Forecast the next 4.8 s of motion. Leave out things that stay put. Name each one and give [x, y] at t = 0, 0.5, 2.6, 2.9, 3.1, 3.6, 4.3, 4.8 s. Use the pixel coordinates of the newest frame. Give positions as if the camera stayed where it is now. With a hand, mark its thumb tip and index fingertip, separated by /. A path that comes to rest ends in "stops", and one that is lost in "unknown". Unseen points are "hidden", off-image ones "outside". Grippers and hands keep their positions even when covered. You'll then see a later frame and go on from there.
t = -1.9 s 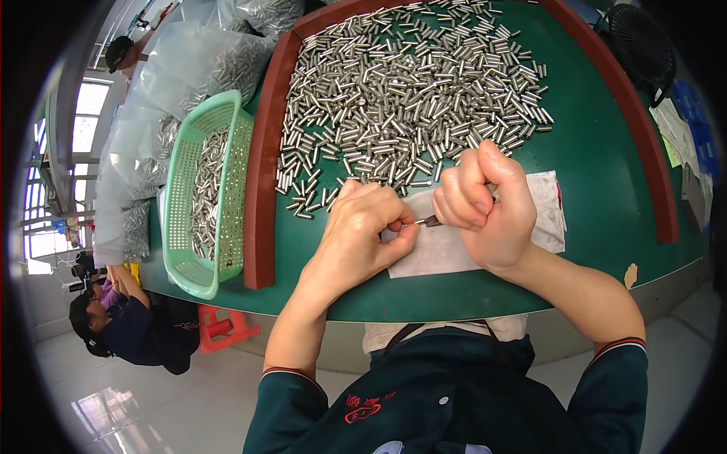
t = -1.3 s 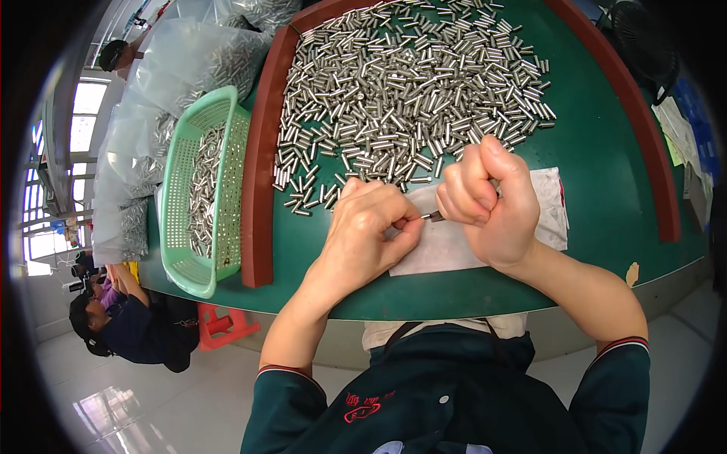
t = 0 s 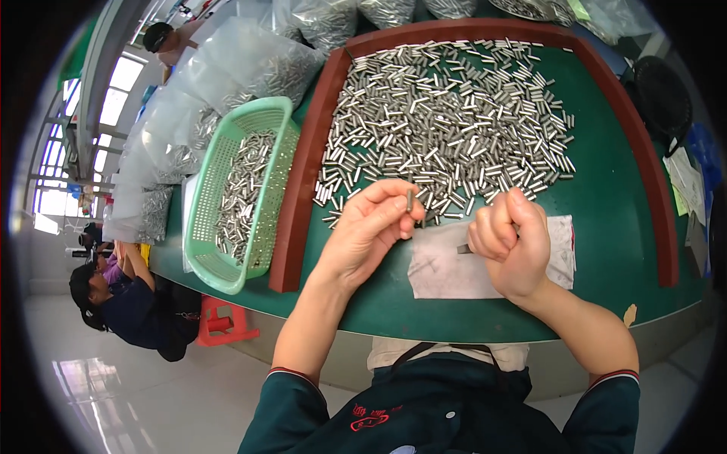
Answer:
small steel pin: [410, 200] [409, 197] [451, 246] [451, 247] [451, 246] [452, 246] [417, 212] [423, 219]
left hand: [401, 202]/[411, 193] [396, 191]/[415, 189] [438, 253]/[435, 249] [437, 251]/[435, 250] [437, 252]/[435, 251] [436, 252]/[432, 253] [409, 206]/[417, 208] [437, 220]/[424, 214]

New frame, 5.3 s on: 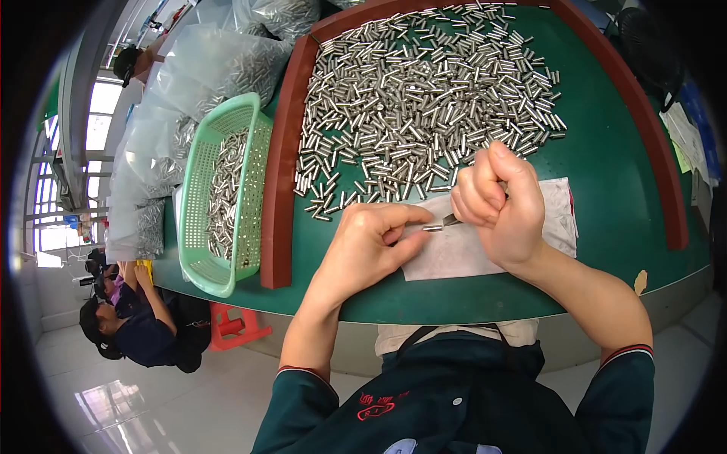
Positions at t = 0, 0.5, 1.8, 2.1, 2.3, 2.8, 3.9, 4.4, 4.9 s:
small steel pin: [432, 228] [437, 228] [437, 225] [402, 200] [398, 189] hidden hidden hidden hidden
left hand: [415, 238]/[416, 225] [425, 234]/[421, 231] [426, 229]/[418, 232] [393, 198]/[402, 198] [387, 186]/[404, 181] [381, 182]/[385, 194] [383, 175]/[391, 163] [384, 172]/[399, 164] [373, 166]/[397, 165]

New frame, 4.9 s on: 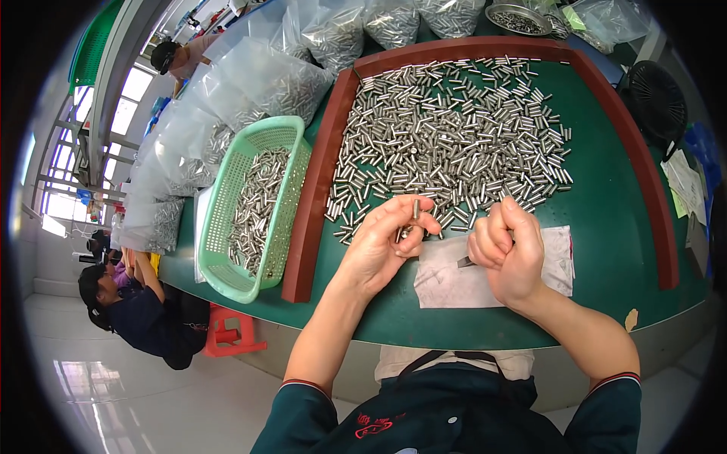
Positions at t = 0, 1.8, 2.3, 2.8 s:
left hand: [406, 204]/[426, 205] [416, 218]/[435, 215] [403, 212]/[429, 211] [410, 207]/[417, 226]

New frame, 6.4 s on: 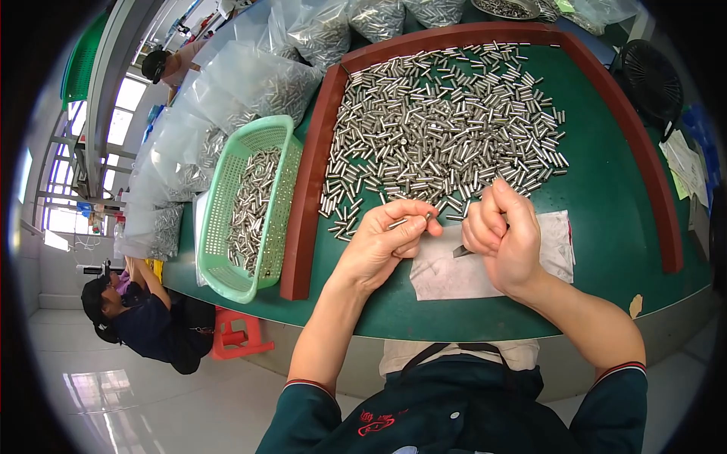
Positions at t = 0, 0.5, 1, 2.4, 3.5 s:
small steel pin: hidden hidden hidden [413, 222] [399, 203]
left hand: [418, 220]/[430, 211] [412, 209]/[431, 208] [376, 193]/[401, 202] [406, 219]/[395, 217] [389, 197]/[409, 197]

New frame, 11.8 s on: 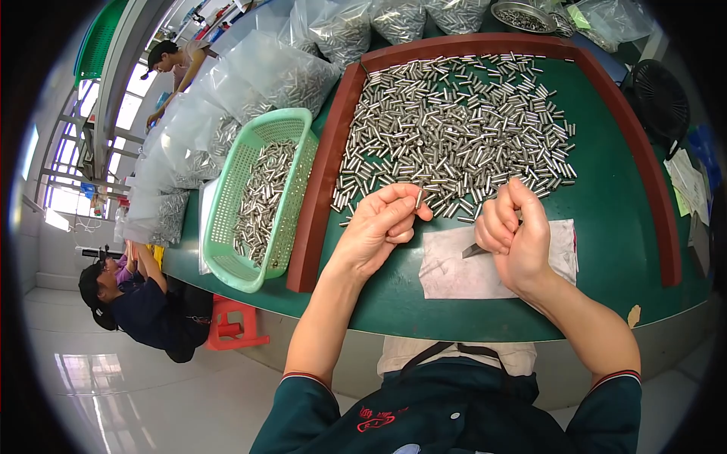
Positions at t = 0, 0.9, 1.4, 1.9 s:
small steel pin: [419, 199] [467, 239] stops
left hand: [407, 199]/[418, 194] [460, 246]/[466, 241] [457, 242]/[462, 237] [455, 239]/[460, 237]

